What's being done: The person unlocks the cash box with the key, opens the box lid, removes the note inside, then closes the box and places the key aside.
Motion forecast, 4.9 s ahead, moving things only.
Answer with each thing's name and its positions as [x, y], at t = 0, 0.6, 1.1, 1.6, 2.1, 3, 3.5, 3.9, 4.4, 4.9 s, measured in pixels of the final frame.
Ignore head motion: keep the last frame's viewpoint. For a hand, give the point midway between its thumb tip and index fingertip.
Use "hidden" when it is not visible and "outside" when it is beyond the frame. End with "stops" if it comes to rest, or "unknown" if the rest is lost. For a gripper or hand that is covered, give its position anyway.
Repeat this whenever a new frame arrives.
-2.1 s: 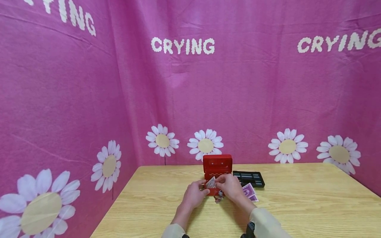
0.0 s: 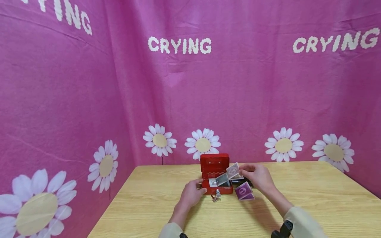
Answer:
folded brownish-pink banknote: [233, 171] [246, 172] [254, 175] [259, 183] [257, 186] [260, 192] stops
right hand: [239, 168] [252, 169] [260, 172] [264, 178] [264, 183] [267, 187] [260, 179] [245, 176] [235, 176] [231, 176]

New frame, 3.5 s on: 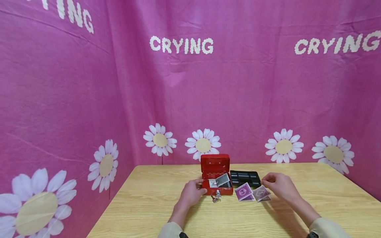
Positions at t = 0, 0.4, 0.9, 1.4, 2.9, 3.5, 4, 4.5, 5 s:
right hand: [260, 180] [246, 177] [236, 176] [231, 176] [228, 179] [227, 179] [226, 178] [228, 177] [231, 174]

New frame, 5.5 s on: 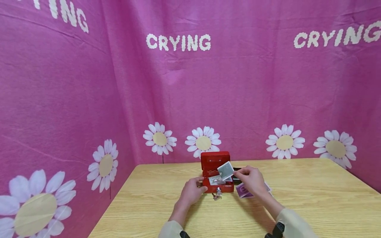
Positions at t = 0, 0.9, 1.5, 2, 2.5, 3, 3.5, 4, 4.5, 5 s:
folded gray-green banknote: [226, 171] [239, 176] [244, 188] [247, 195] [249, 202] [251, 203] stops
right hand: [235, 171] [246, 176] [252, 187] [253, 191] [256, 197] [258, 196] [259, 194] [249, 185] [235, 180] [231, 177]

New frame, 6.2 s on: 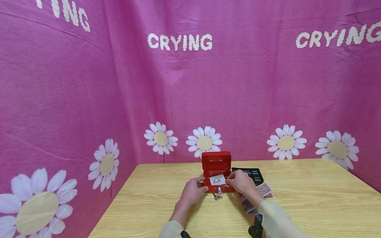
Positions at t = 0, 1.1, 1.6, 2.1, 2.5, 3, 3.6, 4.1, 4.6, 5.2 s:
folded white banknote with portrait: [217, 180] [217, 179] [219, 177] [221, 175] [222, 173] [224, 172] [232, 175] [241, 178] [250, 180] [262, 185]
right hand: [228, 179] [228, 180] [228, 179] [228, 177] [228, 174] [232, 173] [238, 177] [248, 180] [258, 183] [270, 186]

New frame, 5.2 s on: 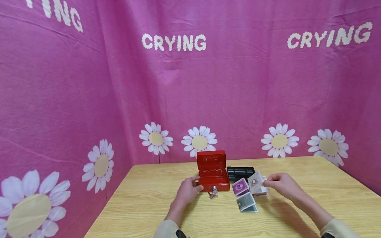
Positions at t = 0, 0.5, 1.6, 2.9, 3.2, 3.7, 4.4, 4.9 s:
folded white banknote with portrait: [256, 183] [262, 189] [265, 201] stops
right hand: [264, 183] [270, 188] [277, 196] [269, 199] [262, 187] [253, 175] [251, 172] [251, 172]

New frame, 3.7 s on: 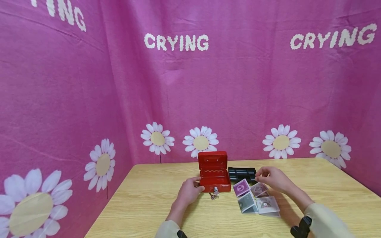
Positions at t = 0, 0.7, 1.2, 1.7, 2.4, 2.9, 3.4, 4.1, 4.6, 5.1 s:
black plastic coin tray: [243, 175] [243, 175] [243, 174] [243, 174] [244, 174] [246, 172] [245, 172] [242, 174] [235, 175] [226, 175]
right hand: [255, 176] [253, 173] [253, 173] [253, 173] [254, 173] [256, 170] [254, 170] [251, 171] [244, 172] [236, 172]

